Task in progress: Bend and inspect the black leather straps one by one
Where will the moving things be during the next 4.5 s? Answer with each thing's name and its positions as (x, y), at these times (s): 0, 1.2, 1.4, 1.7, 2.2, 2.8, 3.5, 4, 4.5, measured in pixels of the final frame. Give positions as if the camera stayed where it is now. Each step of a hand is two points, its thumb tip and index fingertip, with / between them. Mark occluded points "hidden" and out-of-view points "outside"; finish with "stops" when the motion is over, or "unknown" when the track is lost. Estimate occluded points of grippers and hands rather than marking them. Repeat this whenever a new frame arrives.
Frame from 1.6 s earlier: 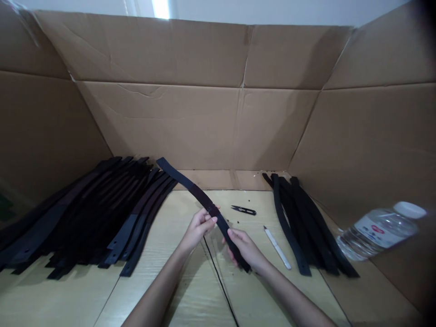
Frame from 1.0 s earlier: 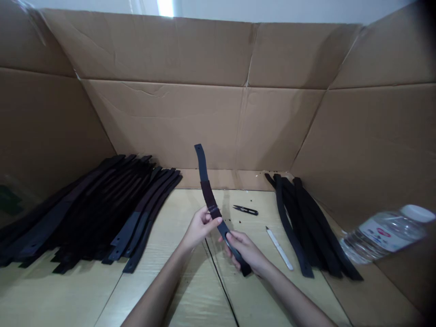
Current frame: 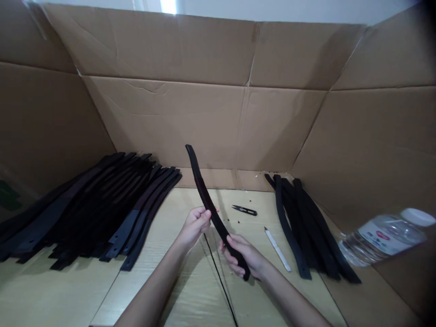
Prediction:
curved black strap: (212, 212) (204, 208) (206, 209) (200, 212) (196, 208) (203, 213) (191, 213) (202, 214) (198, 209)
left hand: (211, 210)/(217, 213) (214, 210)/(208, 206) (214, 209)/(213, 208) (213, 211)/(204, 223) (214, 213)/(210, 219) (217, 220)/(212, 221) (214, 221)/(205, 228) (217, 220)/(209, 223) (220, 221)/(212, 221)
right hand: (227, 235)/(220, 248) (226, 233)/(225, 240) (228, 232)/(224, 239) (221, 240)/(216, 242) (226, 232)/(221, 248) (227, 232)/(221, 253) (223, 238)/(216, 250) (227, 232)/(217, 246) (227, 232)/(226, 249)

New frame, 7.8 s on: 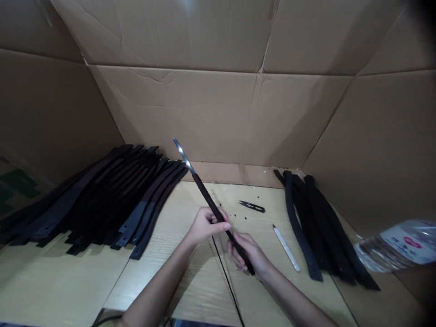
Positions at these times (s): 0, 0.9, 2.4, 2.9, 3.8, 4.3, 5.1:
curved black strap: (214, 208) (212, 207) (225, 211) (224, 217) (227, 216) (225, 214) (227, 220)
thin dark cord: (228, 280) (228, 283) (260, 292) (261, 300) (259, 299) (254, 293) (260, 299)
left hand: (233, 226)/(227, 226) (225, 217)/(222, 215) (222, 205)/(226, 205) (219, 206)/(224, 204) (225, 207)/(229, 203) (224, 205)/(224, 207) (223, 204)/(228, 204)
right hand: (234, 231)/(228, 251) (235, 231)/(233, 240) (238, 227)/(247, 247) (235, 229)/(234, 252) (235, 225)/(235, 250) (234, 227)/(237, 242) (235, 227)/(234, 250)

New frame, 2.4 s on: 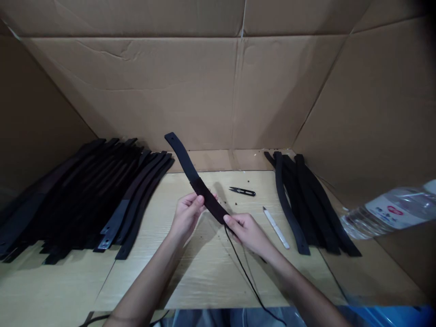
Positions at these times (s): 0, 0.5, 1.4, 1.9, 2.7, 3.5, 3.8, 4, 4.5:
curved black strap: (210, 201) (208, 208) (212, 206) (211, 204) (212, 210) (151, 172) (125, 180) (137, 175) (157, 168)
thin dark cord: (248, 277) (249, 285) (247, 284) (243, 277) (246, 285) (210, 253) (203, 255) (205, 249) (205, 241)
left hand: (204, 196)/(210, 194) (200, 198)/(208, 194) (207, 198)/(213, 192) (208, 195)/(210, 196) (206, 195)/(213, 193) (127, 151)/(138, 174) (55, 185)/(109, 194) (95, 158)/(119, 182) (150, 135)/(144, 168)
right hand: (224, 216)/(235, 234) (221, 218)/(222, 241) (221, 215)/(224, 238) (222, 215)/(226, 229) (220, 217)/(222, 239) (177, 184)/(196, 210) (174, 194)/(193, 225) (174, 188)/(195, 215) (179, 182)/(199, 203)

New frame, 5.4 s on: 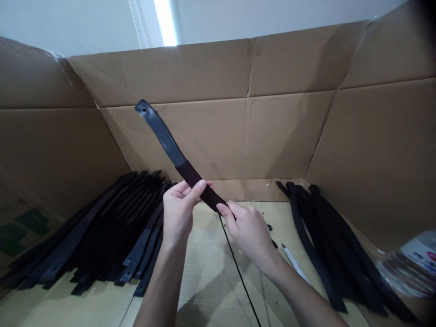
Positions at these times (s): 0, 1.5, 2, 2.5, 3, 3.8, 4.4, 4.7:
curved black strap: (205, 192) (214, 189) (209, 194) (211, 191) (211, 189) (218, 187) (216, 187) (215, 186)
thin dark cord: (239, 272) (245, 272) (242, 273) (246, 272) (247, 272) (249, 268) stops
left hand: (204, 183)/(205, 181) (214, 186)/(218, 178) (211, 186)/(210, 183) (206, 181)/(199, 182) (206, 181)/(202, 182) (230, 199)/(226, 185) (213, 182)/(217, 180) (216, 185)/(218, 180)
right hand: (221, 205)/(228, 221) (223, 201)/(230, 221) (220, 204)/(228, 219) (224, 202)/(232, 216) (225, 202)/(232, 218) (230, 197)/(236, 214) stops

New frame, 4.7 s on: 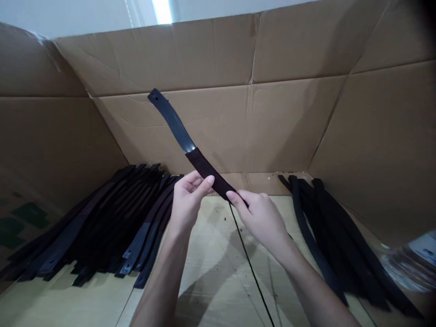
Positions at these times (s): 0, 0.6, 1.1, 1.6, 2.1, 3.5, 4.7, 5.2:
curved black strap: (214, 179) (214, 179) (214, 179) (209, 185) (206, 185) (205, 190) (198, 194) (205, 188)
thin dark cord: (251, 264) (251, 264) (251, 264) (246, 266) (245, 266) (243, 273) (242, 280) (246, 275)
left hand: (215, 178)/(217, 173) (214, 176)/(217, 174) (208, 171)/(216, 181) (204, 172)/(207, 176) (196, 170)/(197, 173) (198, 174)/(202, 172) (192, 185)/(199, 176) (203, 181)/(209, 170)
right hand: (230, 192)/(238, 210) (230, 192)/(238, 211) (230, 192)/(238, 212) (224, 198)/(234, 216) (222, 198)/(234, 216) (219, 199)/(231, 221) (217, 204)/(225, 235) (221, 197)/(231, 224)

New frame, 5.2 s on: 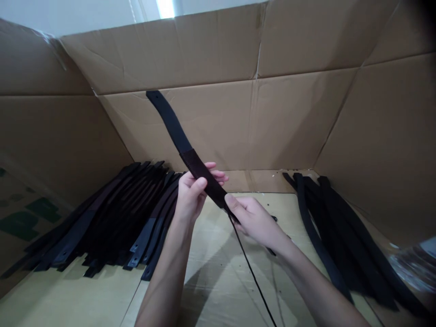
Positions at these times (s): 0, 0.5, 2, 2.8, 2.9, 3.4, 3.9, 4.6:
curved black strap: (210, 184) (206, 189) (227, 175) (228, 173) (228, 173) (235, 181) (228, 183) (230, 177)
thin dark cord: (251, 271) (251, 277) (263, 266) (250, 245) (248, 244) (243, 248) (232, 251) (239, 252)
left hand: (208, 177)/(213, 167) (205, 192)/(214, 180) (245, 201)/(239, 200) (239, 190)/(235, 194) (239, 190)/(236, 192) (241, 194)/(242, 197) (237, 191)/(238, 197) (232, 195)/(244, 192)
right hand: (225, 194)/(236, 221) (224, 197)/(229, 232) (238, 186)/(243, 206) (240, 180)/(239, 201) (239, 180)/(238, 201) (239, 183)/(236, 206) (227, 193)/(230, 204) (236, 185)/(241, 199)

